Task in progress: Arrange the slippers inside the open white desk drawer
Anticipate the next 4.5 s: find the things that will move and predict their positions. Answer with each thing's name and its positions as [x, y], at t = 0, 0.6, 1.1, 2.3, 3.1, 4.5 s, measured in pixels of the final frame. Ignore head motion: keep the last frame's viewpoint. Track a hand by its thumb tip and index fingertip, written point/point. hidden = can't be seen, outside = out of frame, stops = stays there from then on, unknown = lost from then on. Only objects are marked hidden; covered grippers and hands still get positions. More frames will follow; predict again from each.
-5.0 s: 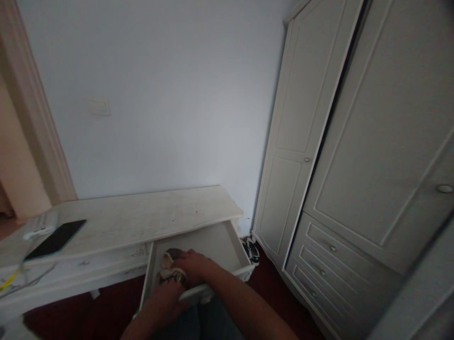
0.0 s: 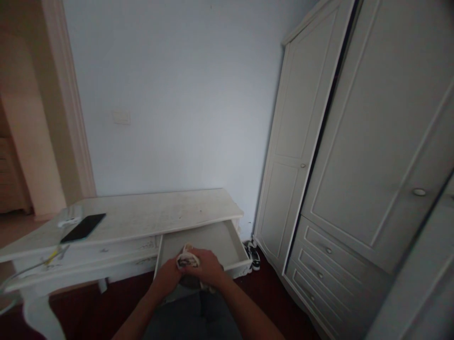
beige and brown patterned cloth: [188, 260] [216, 253] [200, 259] [221, 253] [194, 264] [218, 255]
right hand: [180, 273]/[183, 258] [216, 261]/[216, 253] [201, 269]/[201, 259] [222, 262]/[222, 251] [192, 279]/[197, 262] [221, 263]/[221, 252]

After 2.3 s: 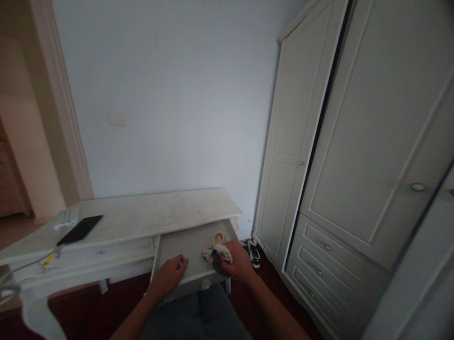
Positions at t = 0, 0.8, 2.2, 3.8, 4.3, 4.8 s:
beige and brown patterned cloth: [219, 252] [192, 264] [216, 255] [193, 263] [206, 257] [194, 262]
left hand: [186, 260]/[185, 268] [181, 264]/[186, 252] [178, 252]/[184, 257] [173, 250]/[180, 250] stops
right hand: [220, 261]/[220, 250] [189, 279]/[195, 262] [219, 262]/[219, 251] [191, 276]/[197, 260] [210, 266]/[211, 255] [195, 273]/[199, 259]

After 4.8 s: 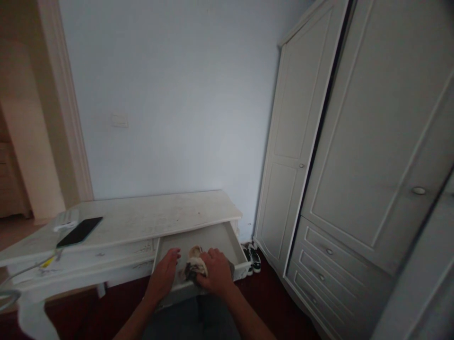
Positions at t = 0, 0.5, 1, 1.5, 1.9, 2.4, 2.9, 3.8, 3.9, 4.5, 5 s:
beige and brown patterned cloth: [194, 264] [196, 266] [216, 258] [216, 257] [215, 258] [181, 266] [210, 259] [194, 272] [192, 274] [168, 268] [165, 255]
right hand: [195, 276]/[200, 261] [197, 277]/[200, 262] [220, 264]/[220, 256] [220, 265]/[220, 256] [219, 264]/[220, 255] [173, 282]/[179, 264] [212, 265]/[212, 249] [215, 288]/[215, 261] [216, 288]/[216, 264] [214, 288]/[216, 268] [214, 289]/[216, 269]

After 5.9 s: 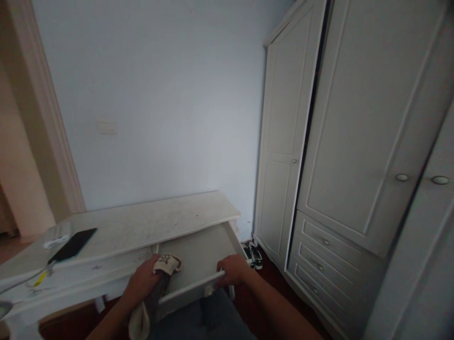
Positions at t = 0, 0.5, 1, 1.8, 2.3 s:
beige and brown patterned cloth: [163, 271] [166, 252] [161, 281] [179, 282] [191, 282]
left hand: [163, 266]/[165, 261] [164, 249]/[162, 244] [155, 282]/[157, 269] [218, 272]/[223, 255] [188, 303]/[195, 278]
right hand: [217, 290]/[219, 272] [217, 289]/[218, 271] [216, 288]/[221, 273] [209, 269]/[211, 244] [192, 303]/[196, 268]

